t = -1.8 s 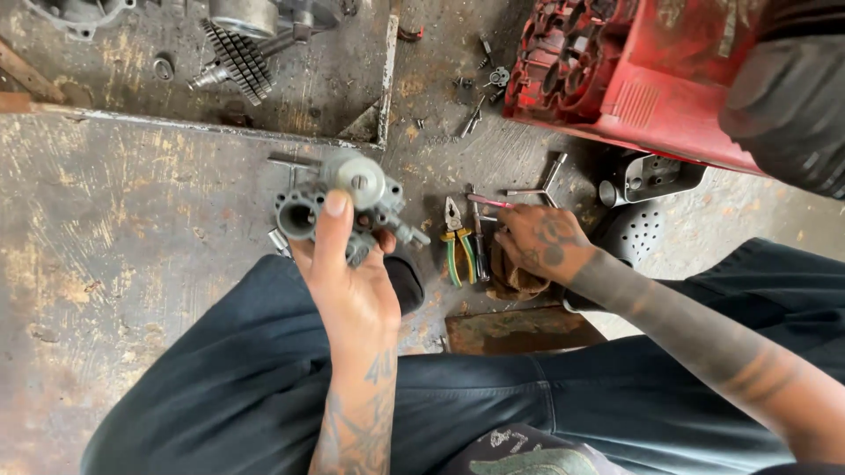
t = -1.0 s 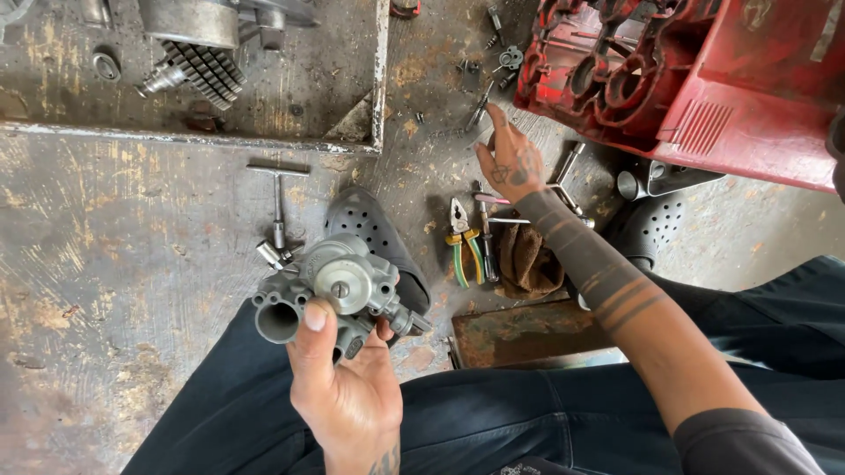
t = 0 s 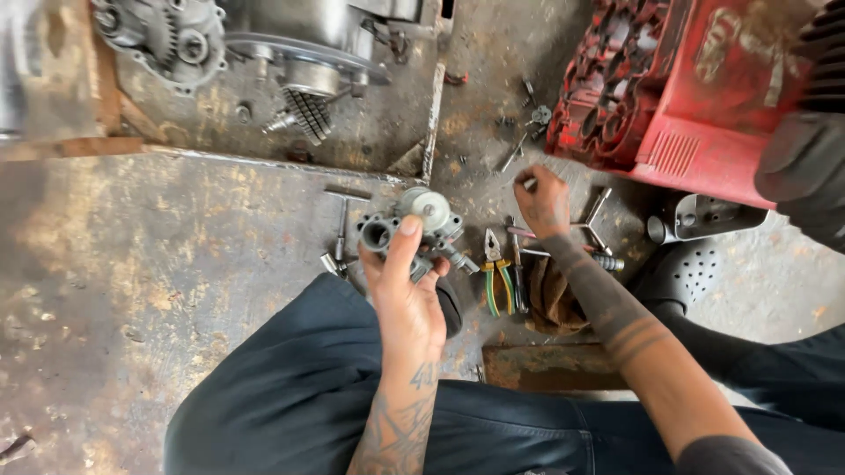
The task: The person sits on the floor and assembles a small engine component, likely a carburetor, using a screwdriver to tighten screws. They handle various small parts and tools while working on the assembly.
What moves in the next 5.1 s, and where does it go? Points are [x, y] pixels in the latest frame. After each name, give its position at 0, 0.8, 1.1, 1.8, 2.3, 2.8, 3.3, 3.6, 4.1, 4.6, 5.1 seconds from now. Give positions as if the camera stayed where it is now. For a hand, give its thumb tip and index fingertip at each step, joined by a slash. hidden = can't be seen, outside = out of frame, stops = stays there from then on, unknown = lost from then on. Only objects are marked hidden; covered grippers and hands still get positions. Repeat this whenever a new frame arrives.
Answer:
grey metal carburetor: [415, 231] [540, 267] [552, 297] [573, 323] [568, 326] [592, 312] [630, 372] [639, 414] [652, 324] [628, 323] [583, 335]
small metal screw: [529, 183] [647, 313] [661, 359] [677, 358] hidden hidden hidden hidden hidden hidden hidden
left hand: [417, 217]/[391, 219] [566, 276]/[508, 225] [607, 322]/[512, 244] [640, 373]/[538, 248] [639, 380]/[524, 259] [555, 350]/[546, 256] [543, 323]/[622, 314] [574, 327]/[659, 366] [465, 300]/[611, 246] [524, 336]/[585, 273] [510, 381]/[601, 275]
right hand: [518, 188]/[520, 182] [625, 323]/[665, 311] [667, 359]/[678, 368] [694, 374]/[703, 316] [672, 385]/[644, 284] [754, 356]/[670, 278] outside/[720, 304] outside/[660, 335] [612, 448]/[800, 329] [579, 423]/[777, 322] [608, 409]/[692, 287]

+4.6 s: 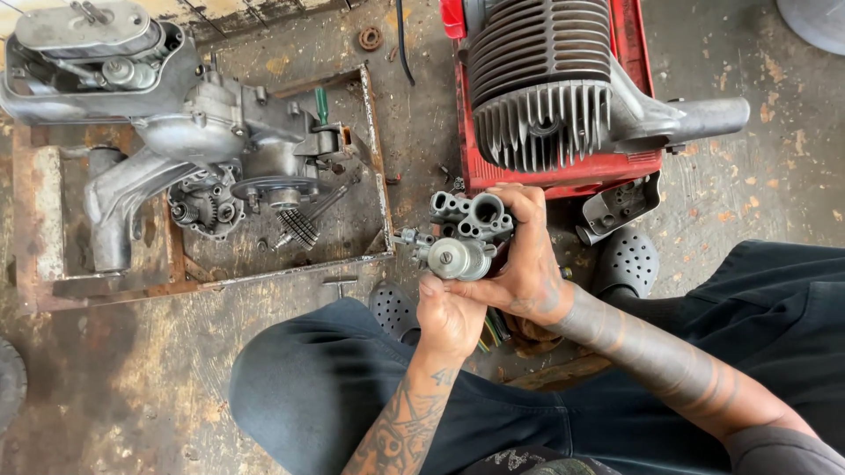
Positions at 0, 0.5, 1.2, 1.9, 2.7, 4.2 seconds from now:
grey metal carburetor: [462, 237] [402, 221] [340, 234] [344, 239] [402, 225] [416, 225]
yellow and black screwdriver: hidden hidden [522, 276] [529, 273] stops
left hand: [425, 278]/[455, 235] [365, 244]/[405, 195] [321, 259]/[335, 213] [366, 264]/[332, 215] [424, 252]/[391, 205] [439, 250]/[407, 204]
right hand: [437, 291]/[489, 191] [452, 278]/[464, 197] [534, 278]/[523, 263] [540, 298]/[524, 258] [548, 286]/[543, 249] [567, 298]/[543, 251]

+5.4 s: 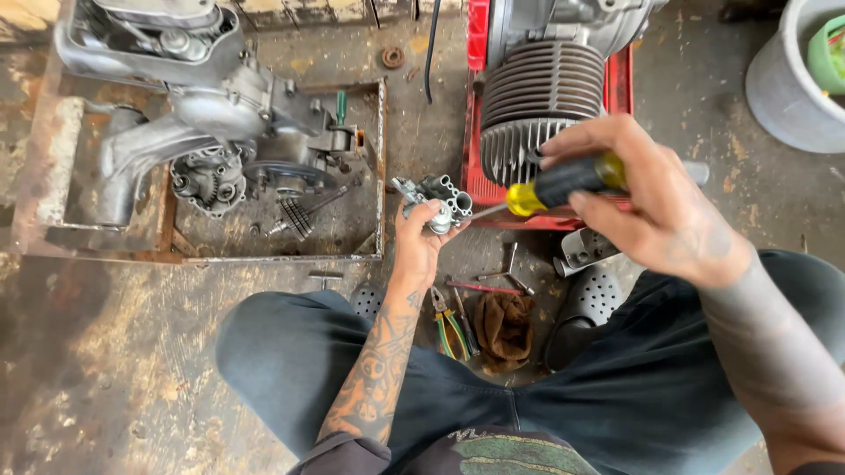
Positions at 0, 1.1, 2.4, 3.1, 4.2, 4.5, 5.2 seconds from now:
grey metal carburetor: [437, 203] [344, 217] [398, 190] [431, 184] [415, 186] stops
yellow and black screwdriver: [539, 194] [491, 377] [524, 126] [554, 155] [507, 157] [505, 159] [517, 158]
brown rag: [503, 329] [500, 330] [488, 343] stops
left hand: [433, 207]/[437, 192] [333, 214]/[339, 206] [380, 188]/[395, 179] [421, 181]/[428, 168] [411, 180]/[419, 173] [408, 181]/[424, 175] [414, 183]/[424, 175]
right hand: [582, 202]/[565, 138] [493, 357]/[508, 346] [525, 175]/[507, 129] [578, 176]/[638, 37] [530, 179]/[570, 81] [519, 176]/[575, 101] [520, 157]/[640, 38]

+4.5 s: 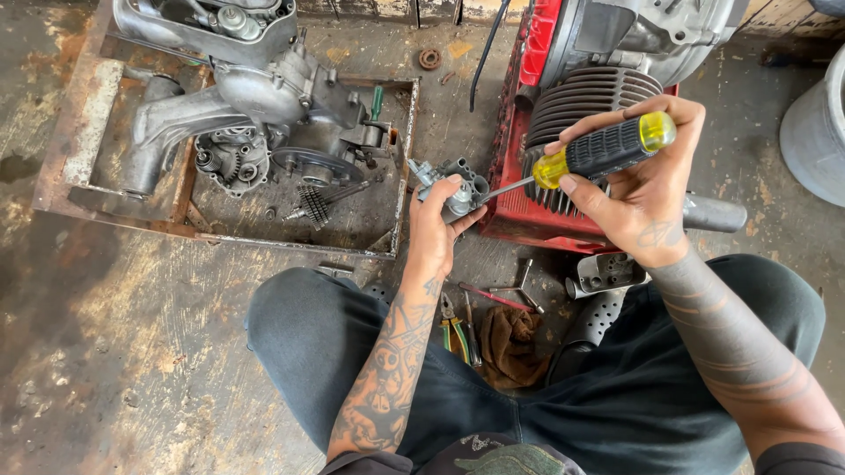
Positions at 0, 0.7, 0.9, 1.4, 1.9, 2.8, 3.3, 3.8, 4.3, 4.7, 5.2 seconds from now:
yellow and black screwdriver: [568, 164] [574, 165] [574, 163] [569, 169] [572, 166] [572, 177] [568, 176] [566, 179] [565, 179] [563, 185] [558, 178]
right hand: [569, 183]/[637, 118] [567, 167]/[703, 68] [589, 169]/[664, 72] [599, 176]/[642, 81] [609, 180]/[639, 76] [580, 168]/[642, 100] [583, 171]/[624, 100] [592, 184]/[618, 104] [592, 190]/[622, 120] [575, 198]/[627, 121] [574, 188]/[611, 99]

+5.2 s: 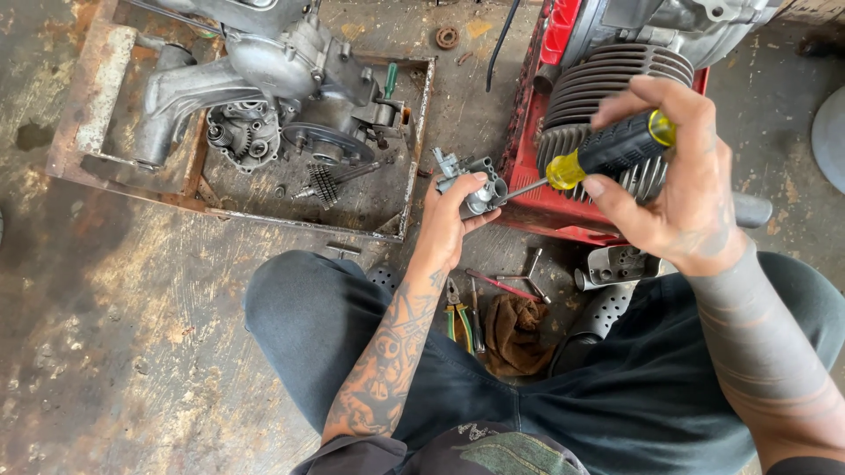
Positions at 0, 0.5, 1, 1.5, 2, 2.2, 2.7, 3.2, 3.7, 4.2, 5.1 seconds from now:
yellow and black screwdriver: [581, 162] [561, 184] [619, 156] [622, 161] [611, 173] [573, 179] [566, 178] [613, 171] [651, 153] [637, 163] [620, 173]
right hand: [595, 175]/[642, 79] [574, 187]/[574, 126] [670, 134]/[713, 79] [669, 148]/[723, 88] [649, 155]/[691, 100] [599, 169]/[614, 122] [591, 170]/[602, 125] [654, 147]/[705, 91] [717, 127]/[790, 67] [697, 142]/[771, 84] [666, 162]/[731, 111]

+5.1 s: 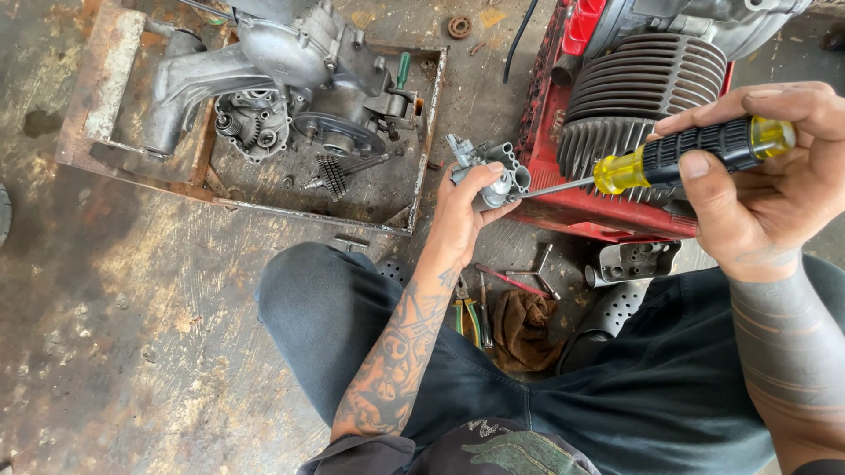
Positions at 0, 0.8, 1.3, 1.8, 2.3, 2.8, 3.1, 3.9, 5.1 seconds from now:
yellow and black screwdriver: [642, 166] [638, 167] [631, 166] [616, 169] [626, 173] [627, 177] [630, 176] stops
right hand: [691, 155]/[767, 101] [689, 150]/[759, 97] [672, 144]/[748, 105] [651, 181]/[688, 103] [661, 187]/[712, 117] [665, 191]/[711, 122] [668, 189]/[714, 120] [675, 190]/[717, 116] [662, 156]/[716, 113]

